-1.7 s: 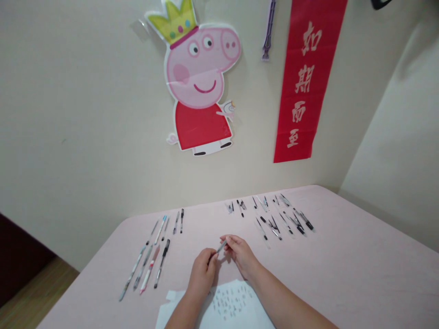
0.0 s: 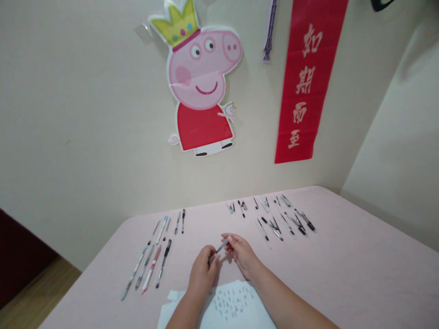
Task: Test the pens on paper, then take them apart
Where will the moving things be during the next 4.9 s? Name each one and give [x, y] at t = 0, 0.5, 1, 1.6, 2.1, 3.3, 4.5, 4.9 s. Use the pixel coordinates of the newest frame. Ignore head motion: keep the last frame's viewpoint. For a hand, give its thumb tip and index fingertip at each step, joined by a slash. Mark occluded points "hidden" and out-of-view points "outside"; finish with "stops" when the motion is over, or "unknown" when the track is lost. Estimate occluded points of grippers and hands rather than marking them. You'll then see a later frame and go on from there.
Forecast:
clear pen barrel: hidden hidden hidden hidden hidden [237, 232] [245, 235] [245, 238]
right hand: [228, 237]/[223, 236] [229, 237]/[224, 235] [229, 237]/[224, 235] [229, 237]/[224, 235] [228, 237]/[223, 236] [244, 224]/[240, 226] [239, 233]/[240, 240] [245, 238]/[244, 239]

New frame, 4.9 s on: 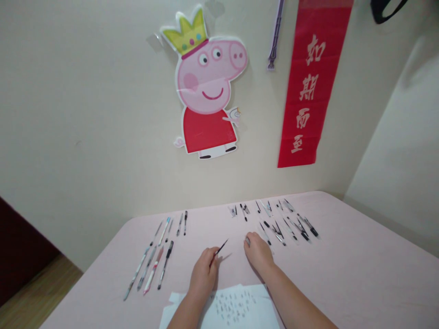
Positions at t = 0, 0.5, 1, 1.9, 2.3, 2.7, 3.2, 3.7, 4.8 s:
grey pen with grip section: [215, 255] [213, 255] [213, 255] [224, 252] [234, 249] [244, 245] [245, 238] stops
thin black ink refill: [222, 246] [221, 246] [220, 244] [251, 232] stops
left hand: [216, 257]/[220, 251] [215, 257]/[219, 251] [214, 256]/[218, 249] [227, 253]/[229, 246] [246, 247]/[244, 239] [244, 258]/[241, 234] [245, 248]/[248, 245] [239, 251]/[240, 244] [194, 239]/[195, 231]
right hand: [247, 241]/[246, 242] [248, 238]/[246, 232] [225, 259]/[216, 246] [253, 235]/[246, 228] [253, 239]/[244, 234] [250, 239]/[243, 235] [250, 238]/[243, 231] [242, 239]/[235, 237] [226, 261]/[224, 266]

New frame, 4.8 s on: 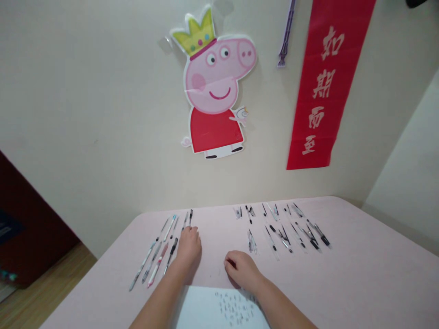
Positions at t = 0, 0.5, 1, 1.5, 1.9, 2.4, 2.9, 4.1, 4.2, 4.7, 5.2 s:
clear pen with black grip: [190, 218] [191, 217] [205, 232] [225, 253] [216, 261] [214, 263] stops
left hand: [197, 238]/[199, 231] [192, 229]/[195, 231] unknown
right hand: [227, 263]/[226, 268] [228, 263]/[226, 268] [228, 261]/[225, 266] [234, 240]/[231, 243] [222, 255]/[219, 256] [222, 258]/[223, 258] [221, 263]/[221, 261] [223, 261]/[223, 260] [224, 258]/[224, 256] [227, 262]/[223, 261] [226, 259]/[222, 255]

